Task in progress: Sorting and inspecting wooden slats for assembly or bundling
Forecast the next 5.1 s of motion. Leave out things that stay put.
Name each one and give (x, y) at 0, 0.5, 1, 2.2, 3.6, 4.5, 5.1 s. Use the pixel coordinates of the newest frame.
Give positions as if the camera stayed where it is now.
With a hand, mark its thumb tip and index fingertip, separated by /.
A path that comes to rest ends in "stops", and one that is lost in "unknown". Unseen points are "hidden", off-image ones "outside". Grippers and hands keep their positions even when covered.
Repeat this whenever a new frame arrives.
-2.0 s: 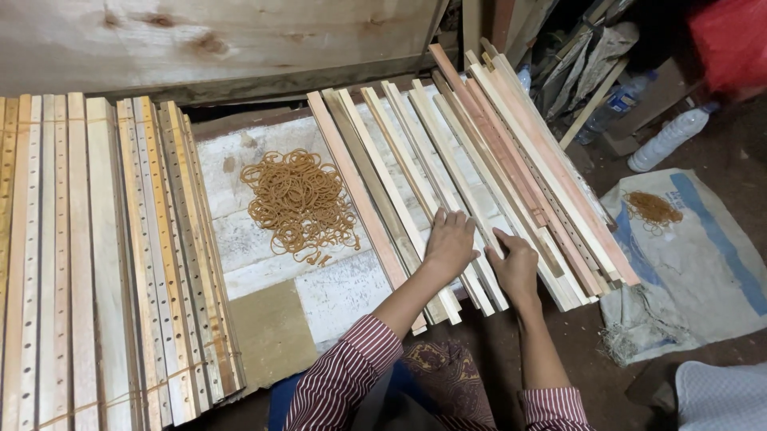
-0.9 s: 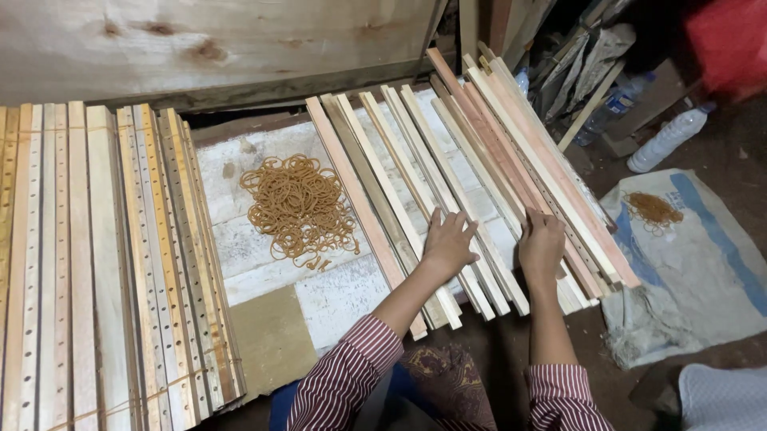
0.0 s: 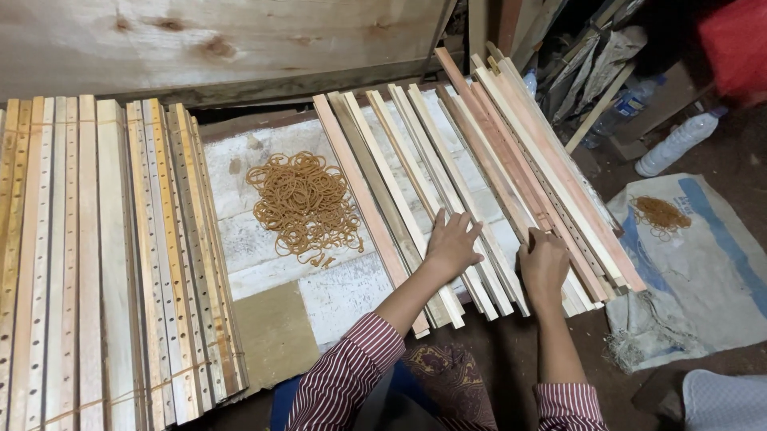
thin brown wooden slat: (499, 184) (501, 182) (497, 185) (474, 180) (477, 189) stops
thin pink wooden slat: (538, 192) (538, 192) (538, 192) (538, 192) (535, 190) (499, 195) (497, 197)
right hand: (525, 250)/(530, 235) (523, 251)/(531, 238) (524, 253)/(533, 240) (499, 243)/(506, 229) (552, 246)/(564, 232) (515, 239)/(523, 224) (528, 220)/(538, 207)

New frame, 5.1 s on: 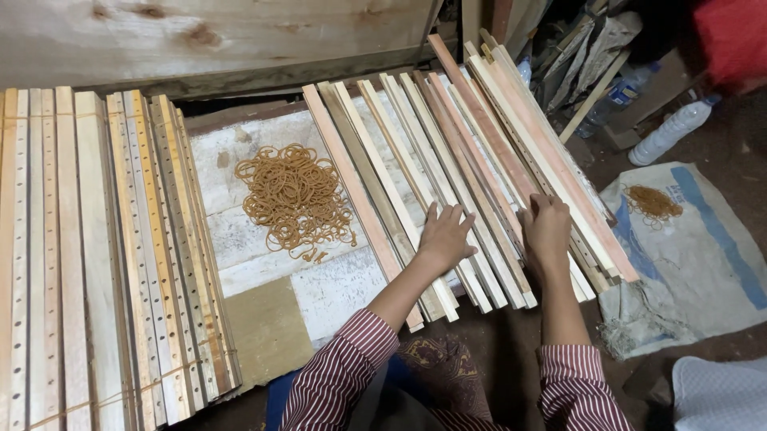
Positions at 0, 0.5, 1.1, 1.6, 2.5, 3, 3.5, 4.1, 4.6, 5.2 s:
reddish wooden slat: (493, 127) (499, 145) (298, 225) (257, 266) (257, 250) stops
long cream wooden slat: (543, 163) (543, 163) (543, 163) (543, 163) (543, 163) (543, 163) (543, 163) (528, 171) (535, 162) (521, 181)
left hand: (478, 253)/(472, 218) (484, 245)/(472, 210) (337, 322)/(316, 296) (301, 337)/(283, 319) (518, 270)/(516, 241) (519, 266)/(519, 237) stops
right hand: (522, 211)/(532, 198) (525, 208)/(536, 202) (337, 356)/(338, 315) (305, 368)/(303, 329) (543, 258)/(546, 245) (543, 253)/(546, 237) (540, 233)/(551, 230) (542, 221)/(552, 208) (561, 208)/(568, 196) (533, 225)/(542, 211)

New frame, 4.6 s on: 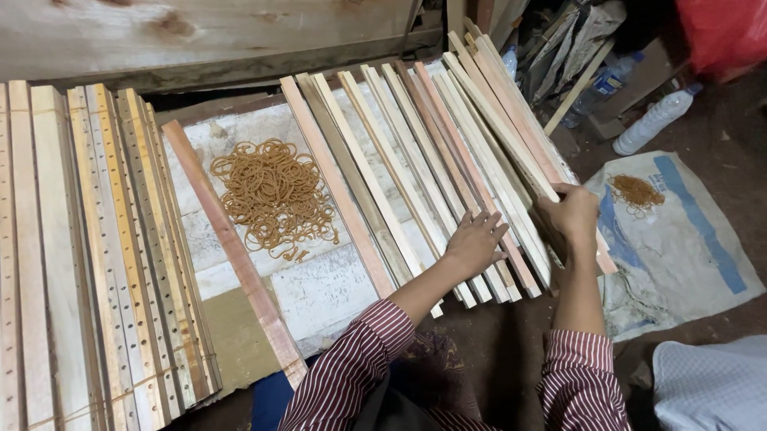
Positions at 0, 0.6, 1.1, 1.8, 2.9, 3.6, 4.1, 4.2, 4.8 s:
brown slat with drilled holes: (524, 177) (524, 177) (524, 177) (524, 177) (524, 177) (525, 165) (532, 168) (532, 166) (345, 227)
long cream wooden slat: (519, 153) (504, 172) (498, 172) (500, 173) hidden hidden hidden hidden hidden
left hand: (504, 257)/(504, 228) (506, 257)/(508, 228) (506, 257)/(506, 228) (507, 258)/(506, 230) (506, 255)/(506, 227) (506, 255)/(507, 227) (510, 256)/(508, 225) (516, 244)/(510, 208) (365, 295)/(355, 265)
right hand: (544, 199)/(551, 186) (517, 216)/(525, 203) (513, 207)/(518, 200) (532, 190)/(543, 175) (537, 197)/(535, 189) (543, 210)/(542, 193) (542, 203)/(541, 196) (545, 207)/(540, 200) (362, 288)/(367, 263)

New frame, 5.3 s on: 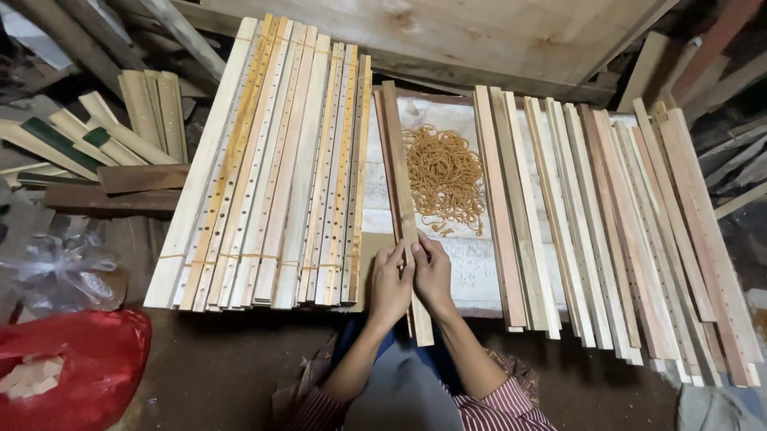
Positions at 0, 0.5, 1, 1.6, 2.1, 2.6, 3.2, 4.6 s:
reddish wooden slat: (391, 198) (390, 199) (399, 214) (558, 193) (420, 222) (294, 215) (261, 220) (278, 220)
brown slat with drilled holes: (406, 213) (400, 211) (409, 222) (562, 201) (416, 230) (291, 223) (262, 228) (278, 227)
left hand: (411, 264)/(402, 241) (406, 263)/(394, 242) (423, 268)/(393, 245) (449, 315)/(456, 275) (308, 248)/(337, 205) (237, 223)/(248, 196) (427, 238)/(419, 218) (434, 244)/(427, 219)
right hand: (414, 244)/(416, 228) (412, 249)/(415, 233) (416, 245)/(412, 240) (542, 208)/(544, 188) (569, 229)/(581, 222) (466, 208)/(479, 202) (455, 217)/(463, 209) (507, 218)/(502, 220)

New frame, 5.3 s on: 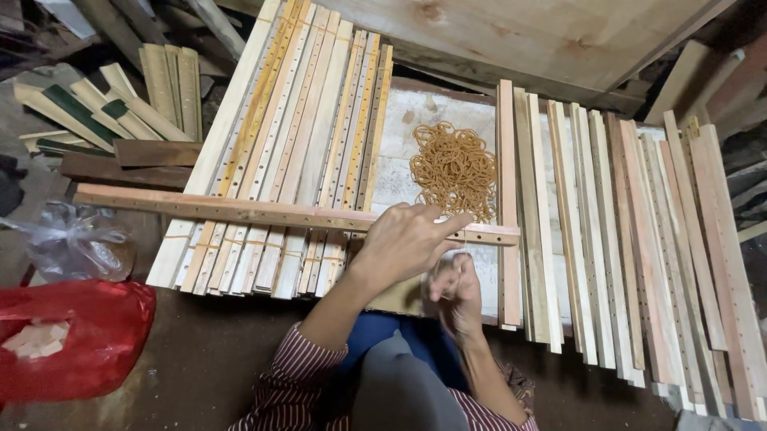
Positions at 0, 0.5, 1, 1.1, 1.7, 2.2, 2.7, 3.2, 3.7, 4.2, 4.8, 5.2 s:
reddish wooden slat: (300, 211) (267, 214) (292, 166) (273, 164) (465, 129) (482, 149) (488, 157) (499, 165) (486, 154) (488, 158) (504, 165) (602, 217)
brown slat with drilled holes: (298, 220) (266, 222) (287, 176) (268, 174) (451, 131) (472, 148) (478, 156) (489, 164) (476, 154) (478, 157) (493, 162) (596, 208)
tan rubber band: (465, 237) (512, 266) (509, 299) (491, 284) (487, 267) (465, 279) (463, 285) (467, 290) (459, 291) (456, 291) (461, 292) (439, 351)
left hand: (458, 246)/(466, 219) (459, 259)/(472, 235) (454, 268)/(473, 264) (453, 265)/(467, 265) (451, 231)/(504, 186) (472, 226)/(466, 202) (480, 247)/(477, 224) (477, 271)/(475, 250) (479, 244)/(458, 209) (474, 250)/(456, 212) (482, 264)/(483, 238) (475, 339)/(479, 304)
right hand: (463, 285)/(454, 261) (540, 262)/(513, 264) (541, 297)/(490, 274) (515, 290)/(483, 266) (491, 283)/(484, 259) (466, 279)/(461, 276) (453, 280)/(450, 285) (456, 270)/(449, 276) (451, 333)/(442, 295) (445, 326)/(436, 298) (465, 288)/(458, 300) (561, 242)/(570, 214)

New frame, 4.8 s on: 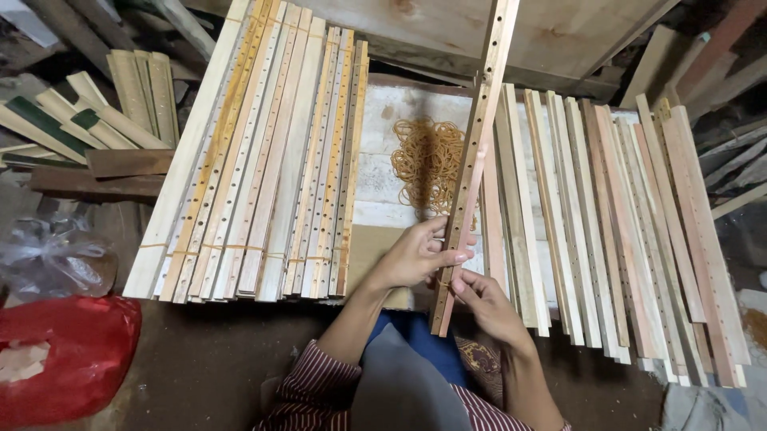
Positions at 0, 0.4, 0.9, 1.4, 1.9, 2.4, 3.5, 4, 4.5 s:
reddish wooden slat: (482, 156) (579, 202) (500, 253) (258, 200) (246, 199) (256, 198) (267, 204) (276, 207) (288, 206)
brown slat with drilled holes: (471, 153) (573, 193) (499, 240) (257, 191) (246, 188) (257, 188) (267, 194) (276, 198) (288, 196)
tan rubber band: (447, 285) (428, 344) (290, 265) (85, 190) (99, 178) (103, 178) (102, 173) (107, 175) (120, 165)
tan rubber band: hidden hidden hidden hidden hidden hidden (484, 233) (436, 245) (450, 236)
left hand: (466, 256)/(465, 230) (462, 330)/(465, 295) (344, 278)/(391, 232) (164, 211)/(177, 179) (425, 228)/(423, 192) (422, 223)/(419, 193) (416, 238)/(425, 204) (429, 242)/(451, 208) (434, 247)/(445, 223)
right hand: (451, 280)/(445, 293) (541, 228)/(548, 200) (657, 235)/(642, 214) (470, 195)/(476, 184) (460, 205)/(464, 196) (450, 209)/(452, 206) (489, 247)/(491, 230) (411, 277)/(417, 236) (502, 244)/(475, 222)

